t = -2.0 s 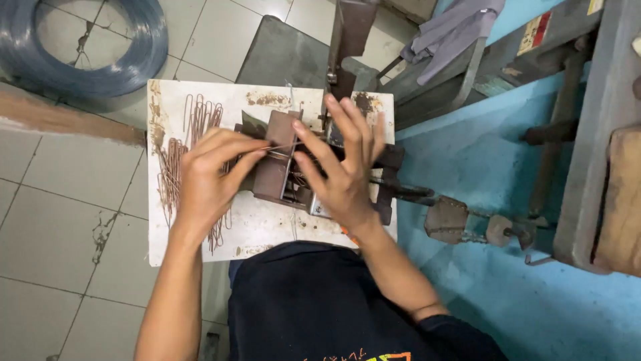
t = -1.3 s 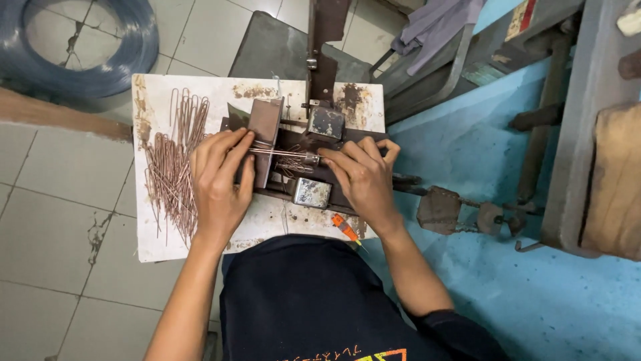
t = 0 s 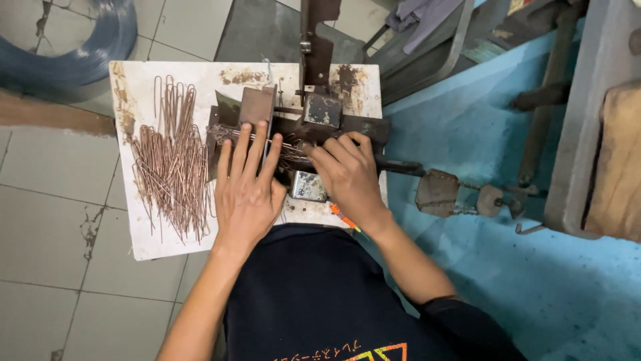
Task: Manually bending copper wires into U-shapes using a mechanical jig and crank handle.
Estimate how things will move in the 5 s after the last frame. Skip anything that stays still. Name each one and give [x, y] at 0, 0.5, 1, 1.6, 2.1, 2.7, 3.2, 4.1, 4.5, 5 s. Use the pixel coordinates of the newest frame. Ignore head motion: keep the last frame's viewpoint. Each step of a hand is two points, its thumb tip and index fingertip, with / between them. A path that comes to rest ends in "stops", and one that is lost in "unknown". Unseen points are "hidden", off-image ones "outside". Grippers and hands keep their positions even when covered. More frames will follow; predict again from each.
dark metal crank handle: [401, 167] [401, 167] [401, 167] [392, 164] [390, 163] [392, 161] [384, 158] [417, 164] [424, 176] [425, 159]
hinged metal clamp lever with handle: [319, 25] [319, 25] [319, 25] [319, 25] [319, 25] [319, 25] [319, 25] [319, 25] [319, 25] outside
U-shaped copper wire: [280, 143] [272, 139] [274, 140] [272, 139] [271, 141] [271, 139] [240, 130] hidden hidden hidden
left hand: [269, 178]/[279, 137] [286, 161]/[281, 139] [277, 163]/[279, 139] [264, 164]/[283, 140] [256, 164]/[283, 141] [253, 160]/[282, 144] [262, 157]/[275, 110] [246, 156]/[268, 117] [303, 140]/[283, 88] outside
right hand: [310, 155]/[311, 158] [272, 218]/[278, 191] [278, 238]/[278, 188] [416, 152]/[413, 147] [413, 153]/[404, 150] [416, 154]/[408, 158] [410, 155]/[403, 153] [433, 151]/[458, 171] [446, 208]/[461, 176] [463, 162]/[485, 163]

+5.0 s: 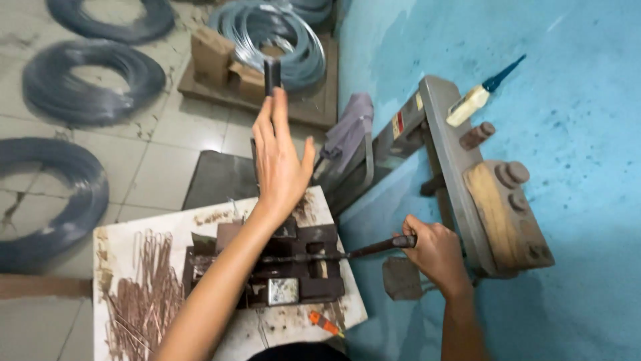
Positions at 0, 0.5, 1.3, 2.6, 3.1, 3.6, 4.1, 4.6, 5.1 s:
dark metal crank handle: [373, 249] [367, 234] [354, 281] [367, 235] [361, 291] [357, 222] [372, 291] [350, 239] [374, 277]
hinged metal clamp lever with handle: [270, 125] [298, 187] [287, 292] [287, 288] stops
left hand: [308, 140]/[279, 90] [336, 162]/[314, 184] [320, 355]/outside [320, 348]/[303, 360] [319, 344]/[302, 358] [321, 344]/[302, 356] [317, 342]/[308, 353] [320, 348]/[309, 358] [323, 344]/[310, 358]
right hand: [397, 244]/[411, 240] [400, 207]/[401, 204] [361, 328]/[358, 310] [398, 198]/[399, 204] [379, 346]/[371, 335] [380, 168]/[372, 178] [410, 328]/[404, 313] [351, 217]/[347, 210] [432, 312]/[416, 295]

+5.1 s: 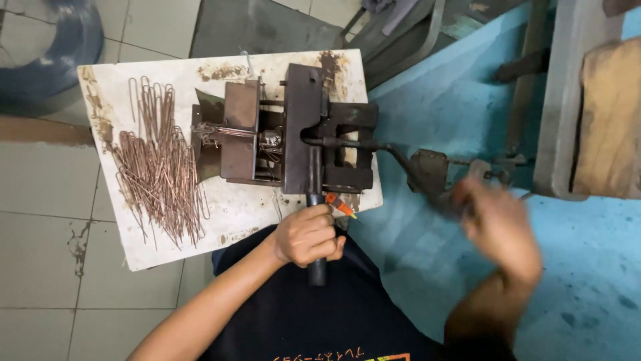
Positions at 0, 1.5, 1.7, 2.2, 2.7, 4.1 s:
dark metal crank handle: [411, 172] [377, 145] [382, 147] [392, 145] [388, 151] [388, 151]
hinged metal clamp lever with handle: [311, 168] [327, 114] [297, 12] stops
left hand: [344, 236]/[327, 244] [388, 169]/[352, 179] [415, 169]/[407, 161] [334, 185]/[336, 179] [306, 196]/[307, 191] [173, 175]/[169, 163]
right hand: [468, 219]/[455, 199] [381, 128]/[376, 126] [400, 129]/[387, 131] [410, 124]/[417, 120] [273, 142]/[277, 139] [287, 143]/[285, 128]

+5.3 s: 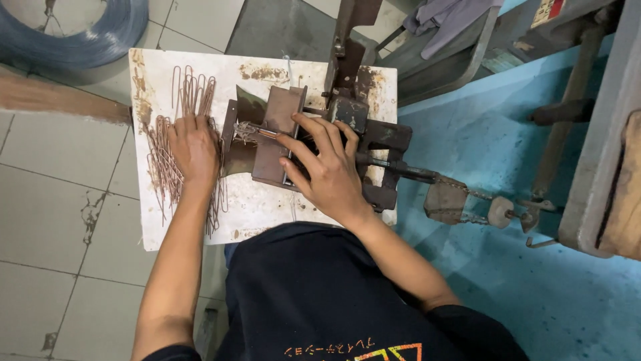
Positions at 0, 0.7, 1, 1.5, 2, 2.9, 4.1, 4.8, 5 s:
U-shaped copper wire: hidden [179, 100] [258, 142] [300, 144] [299, 144] [283, 138] [285, 140] [294, 142] [296, 142]
left hand: [206, 126]/[202, 123] [146, 95]/[147, 91] [194, 134]/[194, 134] [282, 167]/[286, 141] [295, 175]/[293, 143] [294, 178]/[299, 142] [287, 180]/[299, 137] [286, 169]/[304, 135] [275, 172]/[306, 136]
right hand: [281, 159]/[279, 136] [282, 158]/[281, 134] [275, 178]/[275, 133] [346, 160]/[336, 155] [353, 156]/[345, 153] [337, 162]/[317, 146] [329, 178]/[335, 174] [353, 185]/[347, 176] [452, 170]/[467, 154]

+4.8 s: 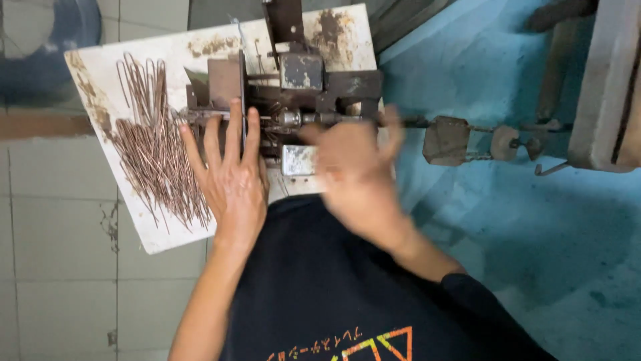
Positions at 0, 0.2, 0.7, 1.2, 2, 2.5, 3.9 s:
dark metal crank handle: [409, 122] [409, 122] [386, 118] [383, 118] [405, 126] [432, 128] [388, 121]
hinged metal clamp lever with handle: [284, 18] [284, 18] [284, 18] [284, 18] [284, 18] [284, 18] [311, 143]
U-shaped copper wire: [245, 116] [248, 115] [246, 116] [219, 112] [211, 110] [219, 116] [219, 116]
left hand: [247, 148]/[251, 106] [236, 153]/[254, 106] [236, 157]/[253, 105] [246, 137]/[222, 107] [233, 145]/[235, 104] [359, 53]/outside [349, 227]/[332, 233]
right hand: [317, 151]/[309, 142] [433, 108]/[448, 85] [424, 112]/[403, 116] [367, 138]/[390, 107] [415, 161]/[427, 121] [446, 160]/[490, 148] [379, 146]/[381, 141]

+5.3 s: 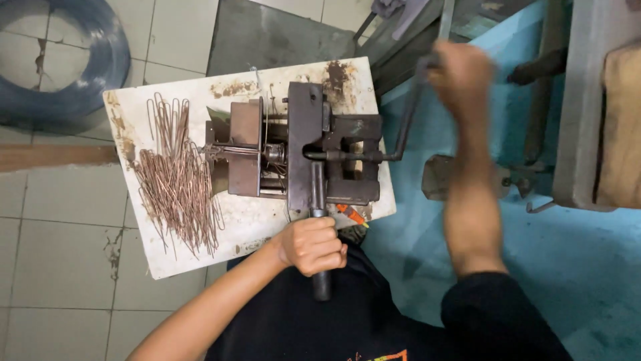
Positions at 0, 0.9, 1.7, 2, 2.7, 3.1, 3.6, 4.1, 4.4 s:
dark metal crank handle: [410, 112] [389, 126] [399, 119] [397, 201] [388, 146] [387, 173] [382, 157] [394, 161] [405, 157]
hinged metal clamp lever with handle: [314, 180] [314, 182] [316, 184] [317, 184] [316, 180] [316, 178] [327, 155] [299, 17] [299, 17]
left hand: [350, 245]/[330, 257] [348, 246]/[330, 258] [353, 249]/[335, 260] [349, 250]/[329, 261] [349, 244]/[334, 255] [353, 244]/[338, 252] [368, 187]/[319, 223] [376, 196]/[373, 192] [386, 207]/[381, 198]
right hand: [426, 52]/[432, 63] [402, 98]/[395, 97] [410, 81]/[410, 80] [403, 257]/[400, 251] [385, 129]/[385, 131] [376, 208]/[384, 206] [397, 147]/[382, 149] [419, 144]/[401, 151] [421, 143]/[421, 145]

